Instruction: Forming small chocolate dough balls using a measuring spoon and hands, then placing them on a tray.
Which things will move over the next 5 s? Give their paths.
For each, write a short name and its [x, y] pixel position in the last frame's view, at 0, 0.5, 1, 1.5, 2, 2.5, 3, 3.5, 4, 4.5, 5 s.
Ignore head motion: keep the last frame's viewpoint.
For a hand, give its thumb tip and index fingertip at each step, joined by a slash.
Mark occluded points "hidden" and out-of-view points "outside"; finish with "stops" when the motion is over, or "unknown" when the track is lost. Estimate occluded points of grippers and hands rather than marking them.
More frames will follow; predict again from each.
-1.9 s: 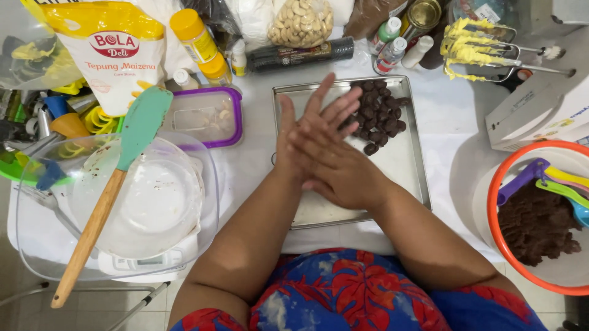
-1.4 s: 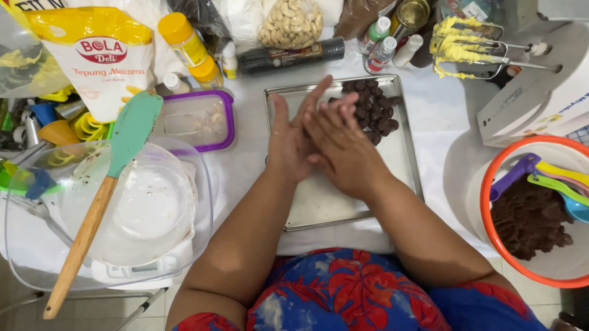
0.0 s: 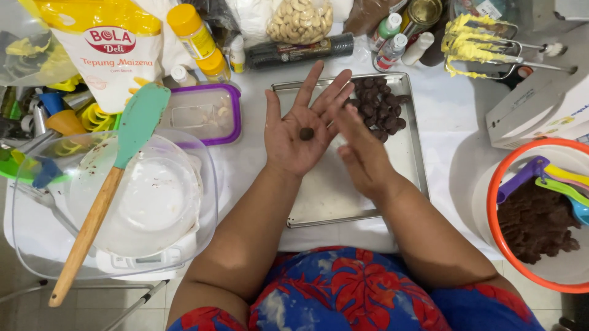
small chocolate dough piece: [306, 134] [311, 137] [316, 139] [317, 141] [318, 142] [319, 143] hidden hidden hidden hidden hidden
left hand: [264, 88]/[320, 64] [277, 90]/[337, 70] [271, 90]/[328, 68] [273, 92]/[330, 71] [268, 92]/[323, 68] [271, 90]/[325, 67] [283, 93]/[342, 74] [281, 93]/[333, 73] stops
right hand: [340, 150]/[333, 110] [312, 162]/[306, 135] [308, 165]/[301, 148] [301, 167]/[292, 135] [314, 160]/[306, 140] [314, 149]/[313, 134] [319, 146]/[315, 133] [330, 138]/[337, 127] [332, 134]/[331, 126] stops

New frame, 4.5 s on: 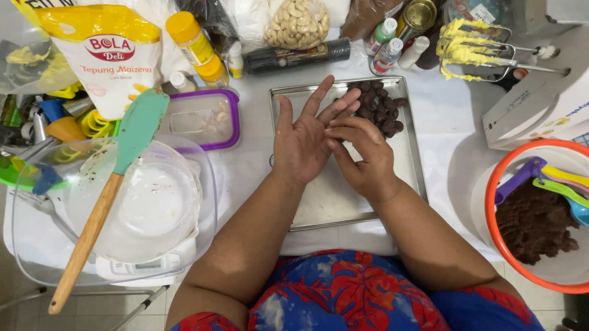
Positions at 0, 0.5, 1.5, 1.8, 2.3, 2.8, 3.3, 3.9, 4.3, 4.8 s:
small chocolate dough piece: hidden hidden hidden hidden hidden hidden hidden [305, 136] [321, 142] [318, 143]
left hand: [279, 97]/[332, 77] [280, 96]/[331, 77] [260, 95]/[311, 67] [261, 96]/[316, 70] [261, 92]/[311, 68] [261, 92]/[319, 68] [260, 90]/[314, 67] [269, 92]/[324, 70] [280, 95]/[336, 77] [282, 94]/[340, 76]
right hand: [328, 138]/[326, 130] [328, 137]/[326, 129] [298, 182]/[286, 161] [313, 160]/[307, 121] [300, 184]/[284, 153] [310, 157]/[304, 121] [300, 178]/[290, 144] [346, 130]/[339, 115] [318, 146]/[317, 132] [314, 151]/[316, 130]

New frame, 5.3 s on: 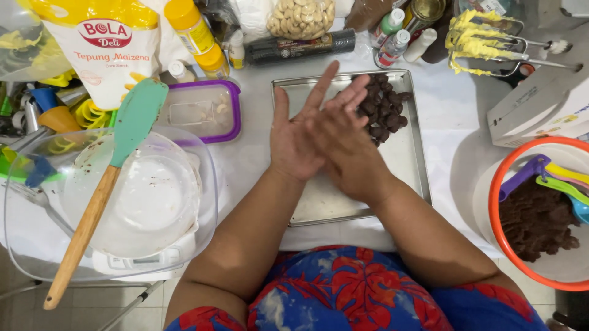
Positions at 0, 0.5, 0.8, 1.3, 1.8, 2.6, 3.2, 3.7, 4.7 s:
small chocolate dough piece: [316, 138] [310, 138] [306, 137] [316, 152] [316, 154] [311, 149] [319, 140] [324, 144] [312, 139]
left hand: [274, 84]/[336, 63] [272, 84]/[328, 63] [272, 85]/[331, 62] [289, 84]/[356, 75] [293, 85]/[360, 77] [273, 92]/[328, 66] [274, 87]/[332, 63] [276, 89]/[339, 65] [263, 87]/[320, 57]
right hand: [320, 155]/[309, 125] [308, 166]/[296, 136] [320, 170]/[308, 133] [319, 165]/[311, 139] [322, 170]/[315, 139] [315, 156]/[311, 141] [323, 147]/[325, 123] [322, 154]/[321, 136] [332, 151]/[328, 124]

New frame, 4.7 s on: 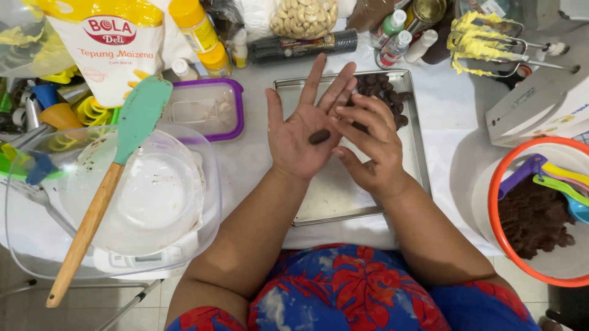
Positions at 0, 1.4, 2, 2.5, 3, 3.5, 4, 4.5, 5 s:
small chocolate dough piece: [318, 137] [298, 87] [284, 94] stops
small chocolate dough piece: hidden hidden hidden hidden [328, 114] [323, 98] [320, 107] [317, 116] [314, 126]
left hand: [267, 86]/[323, 57] [215, 103]/[220, 59] [220, 97]/[229, 60] [224, 95]/[232, 60] [227, 96]/[237, 60] [240, 92]/[256, 54] [281, 88]/[333, 67] [291, 90]/[346, 75] [260, 83]/[314, 55]
right hand: [337, 150]/[332, 122] [297, 92]/[297, 82] [295, 87]/[291, 87] [291, 91]/[277, 90] [325, 126]/[320, 110] [322, 104]/[318, 85] [301, 180]/[286, 150] [315, 160]/[312, 117] [324, 159]/[319, 121]

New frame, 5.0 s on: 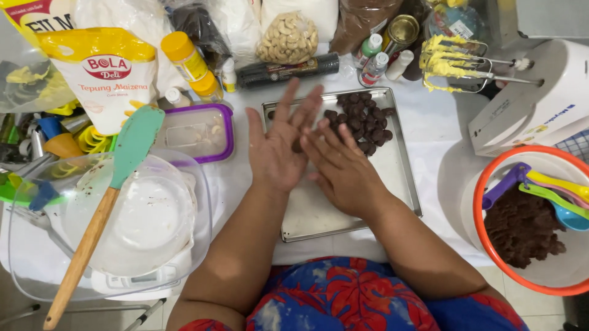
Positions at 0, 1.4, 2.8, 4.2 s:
left hand: [245, 108]/[295, 80] [265, 113]/[317, 90] [274, 117]/[330, 97] [249, 114]/[296, 84]
right hand: [308, 176]/[301, 141] [307, 173]/[305, 135] [294, 192]/[289, 149] [293, 208]/[281, 170]

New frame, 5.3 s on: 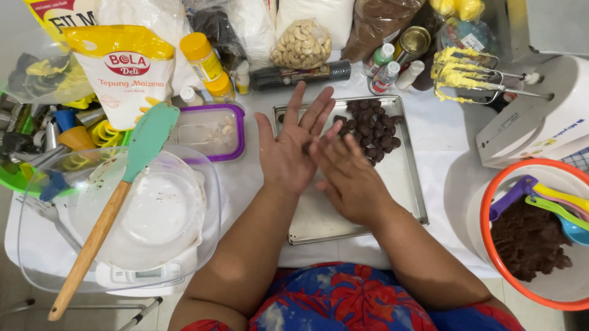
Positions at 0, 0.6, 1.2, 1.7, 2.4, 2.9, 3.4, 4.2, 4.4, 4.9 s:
small chocolate dough piece: [307, 147] hidden hidden hidden [307, 162] [322, 161] [325, 163] [313, 157] [318, 160] [322, 163]
left hand: [254, 112]/[303, 83] [267, 110]/[322, 88] [268, 109]/[323, 88] [269, 110]/[324, 87] [271, 111]/[328, 88] [282, 113]/[342, 94] [289, 116]/[346, 101] [270, 111]/[325, 88] [276, 111]/[335, 93] [282, 112]/[339, 95]
right hand: [316, 183]/[311, 149] [298, 195]/[298, 170] [297, 215]/[286, 176] [308, 185]/[308, 144] [326, 171]/[324, 141] [318, 168]/[318, 148] [313, 173]/[321, 146] [324, 167]/[320, 147] [320, 169]/[322, 148] [321, 168]/[323, 156]

